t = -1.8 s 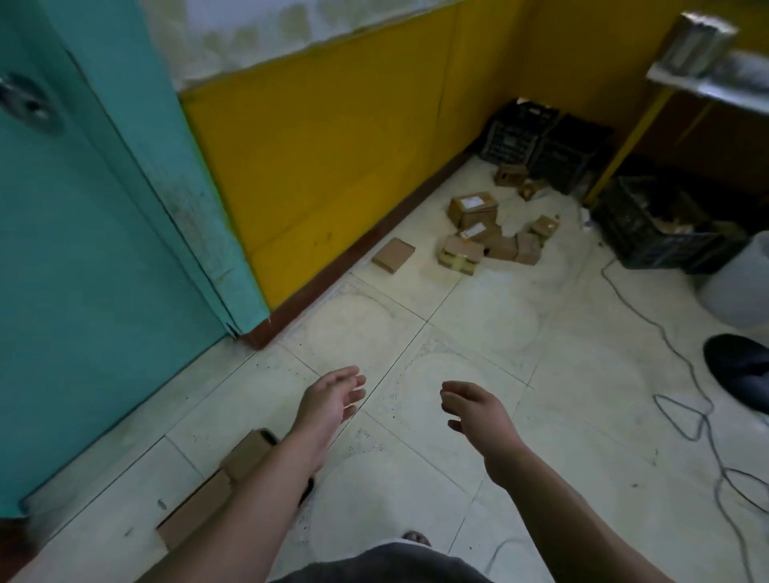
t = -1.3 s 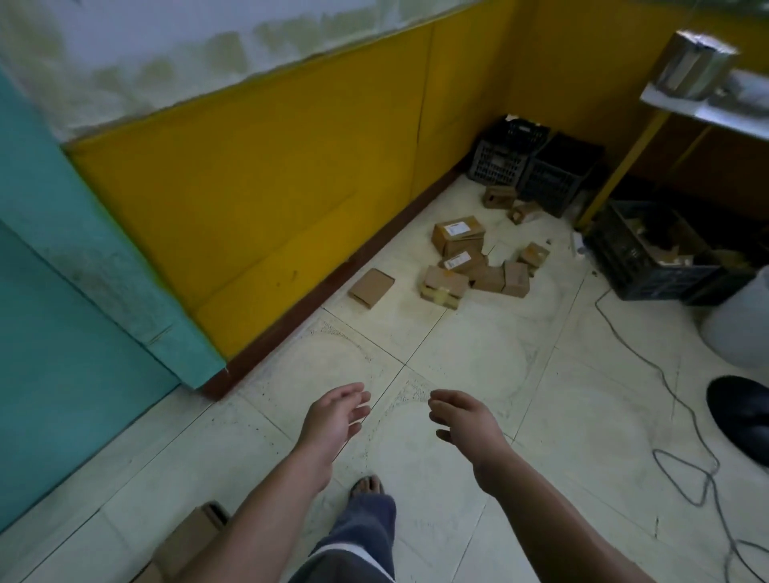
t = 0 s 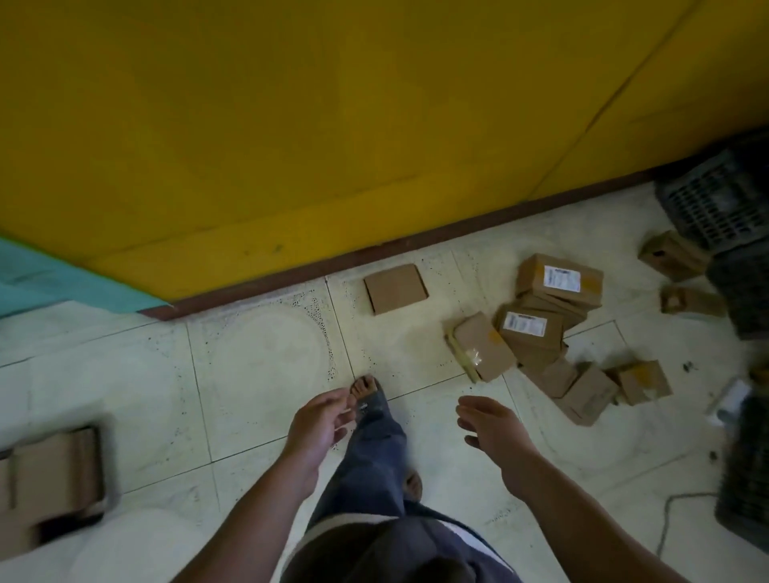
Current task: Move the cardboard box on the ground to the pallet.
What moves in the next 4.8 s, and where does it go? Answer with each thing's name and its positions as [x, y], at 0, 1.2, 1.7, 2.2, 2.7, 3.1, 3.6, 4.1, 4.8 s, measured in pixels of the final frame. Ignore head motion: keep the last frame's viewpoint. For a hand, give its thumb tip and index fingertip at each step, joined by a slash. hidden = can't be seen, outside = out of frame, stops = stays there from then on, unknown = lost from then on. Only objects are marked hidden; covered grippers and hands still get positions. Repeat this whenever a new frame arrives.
plain flat cardboard box: [395, 288] [395, 288] [395, 292] [404, 303] [408, 272] [381, 297] [150, 461] outside outside
left hand: [344, 398]/[352, 389] [381, 316]/[369, 313] [384, 317]/[387, 313] [382, 328]/[388, 318] [364, 303]/[364, 292] [355, 371]/[351, 357] outside outside outside
right hand: [459, 411]/[456, 401] [427, 306]/[432, 296] [425, 305]/[420, 302] [444, 312]/[438, 310] [466, 292]/[459, 287] [467, 290]/[457, 284] [264, 406]/[244, 406] outside outside

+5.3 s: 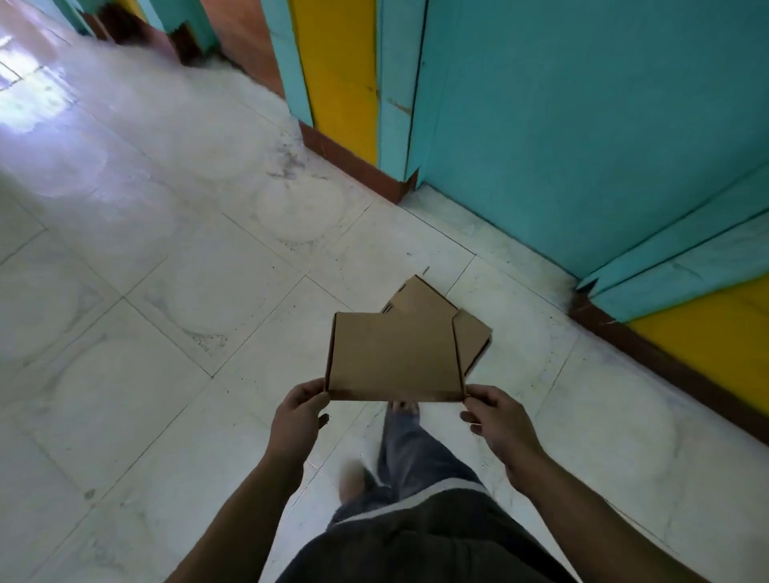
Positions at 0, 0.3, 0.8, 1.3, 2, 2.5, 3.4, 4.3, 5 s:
plain flat cardboard box: [395, 356] [394, 319] [390, 303] [398, 325] [404, 330] [405, 327] [422, 294] hidden hidden
left hand: [323, 394]/[330, 382] [333, 343]/[338, 334] [340, 314]/[345, 310] [362, 327]/[372, 324] [370, 330]/[370, 331] [371, 329]/[373, 327] [409, 288]/[417, 291] [679, 582]/outside outside
right hand: [468, 397]/[462, 384] [448, 366]/[442, 357] [418, 341]/[417, 331] [407, 364]/[405, 353] [405, 364]/[407, 358] [406, 363]/[411, 358] [443, 349]/[441, 344] outside outside

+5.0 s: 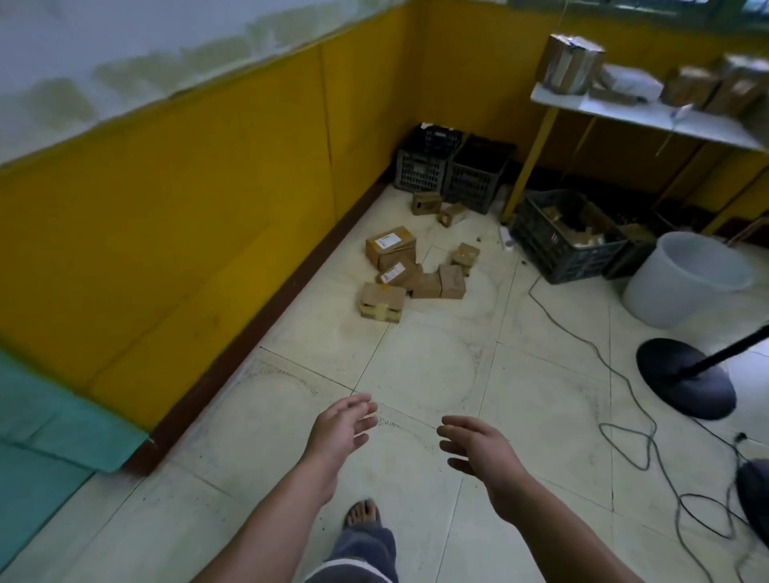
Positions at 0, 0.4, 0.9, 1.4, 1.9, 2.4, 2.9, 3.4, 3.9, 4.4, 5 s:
flat cardboard box with white shipping label: [398, 273] [398, 273] [398, 273] [398, 273] [398, 273] [398, 273] [400, 272] [399, 248] [387, 185] [378, 155] [355, 212]
left hand: [364, 403]/[374, 396] [421, 286]/[428, 284] [452, 234]/[457, 233] [408, 201]/[411, 201] [395, 213]/[397, 212] [389, 261]/[382, 265] [388, 274]/[388, 278] [383, 245]/[378, 245] [368, 180]/[363, 179] [379, 153]/[365, 152] [395, 218]/[379, 221]
right hand: [446, 428]/[440, 419] [481, 315]/[477, 313] [501, 241]/[495, 244] [453, 205]/[449, 208] [429, 215]/[426, 217] [415, 251]/[415, 251] [416, 260]/[412, 259] [421, 233]/[416, 230] [416, 171]/[413, 167] [416, 133]/[411, 131] [382, 168]/[374, 165]

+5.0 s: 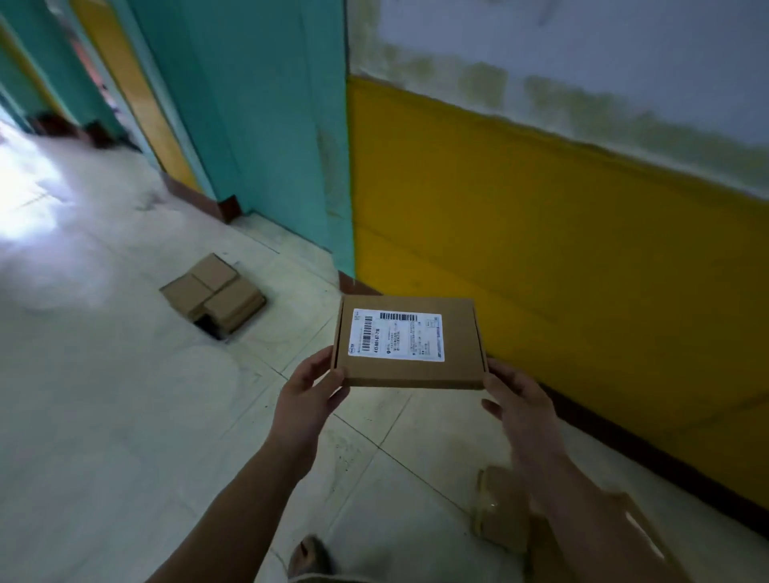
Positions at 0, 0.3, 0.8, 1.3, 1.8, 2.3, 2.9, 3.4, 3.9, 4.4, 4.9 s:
flat cardboard box with white shipping label: [408, 341] [246, 319] [109, 273] [13, 230] [5, 205] [72, 201] [127, 238] [170, 277] [174, 281] stops
left hand: [340, 371]/[340, 350] [168, 361]/[172, 337] [37, 315]/[40, 296] outside outside [28, 207]/[39, 206] [99, 233]/[111, 233] [146, 273]/[155, 272] [153, 278]/[160, 276] [138, 263]/[136, 258] [106, 202]/[115, 205]
right hand: [488, 374]/[484, 358] [320, 339]/[314, 325] [182, 274]/[174, 261] [80, 229]/[71, 217] [44, 217]/[41, 206] [86, 211]/[92, 207] [128, 253]/[134, 252] [169, 294]/[175, 292] [172, 301]/[180, 300] [159, 289]/[169, 292] [104, 239]/[118, 245]

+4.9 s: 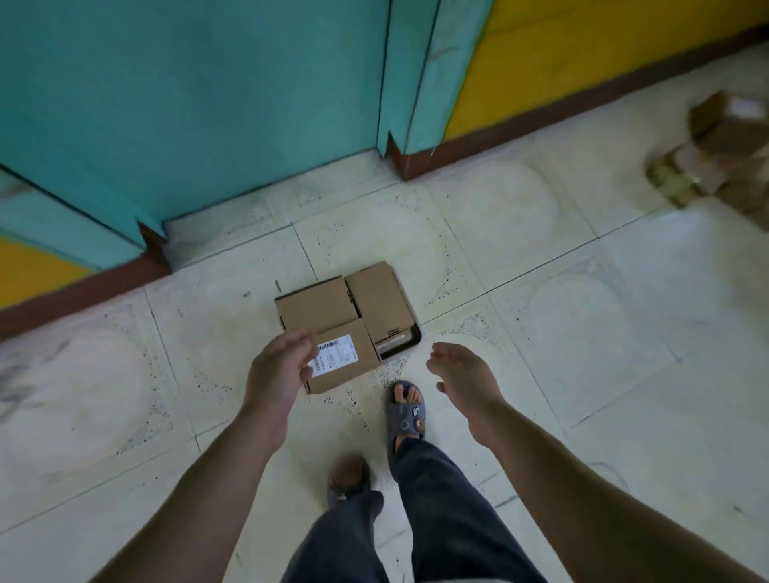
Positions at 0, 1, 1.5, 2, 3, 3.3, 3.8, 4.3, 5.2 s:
plain cardboard box with side slots: hidden [734, 165] [734, 165] [734, 165] [734, 165] [734, 165] [734, 165] [733, 164] outside
left hand: [310, 340]/[315, 328] outside outside outside outside outside [759, 124]/[744, 127] [718, 155]/[701, 155] outside
right hand: [431, 365]/[430, 349] outside outside outside outside outside outside [756, 175]/[752, 181] outside

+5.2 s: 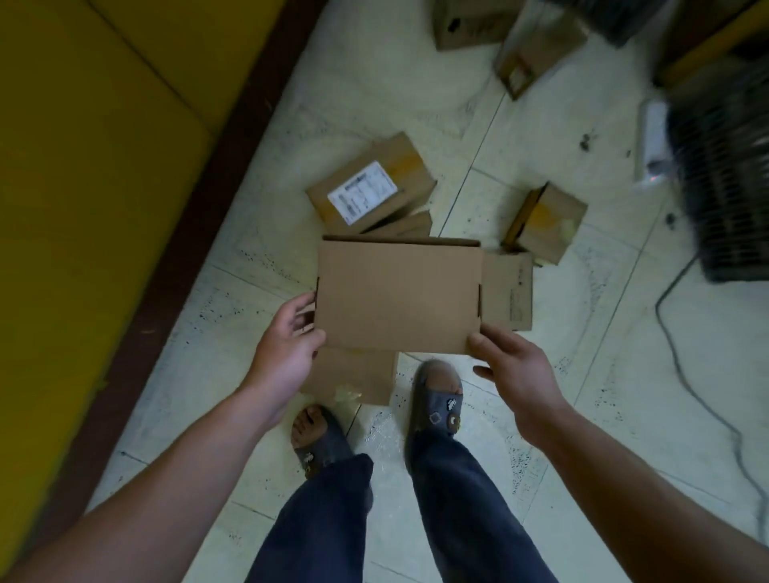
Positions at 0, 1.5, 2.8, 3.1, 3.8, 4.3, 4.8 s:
plain cardboard box with side slots: [399, 295] hidden hidden hidden outside outside outside

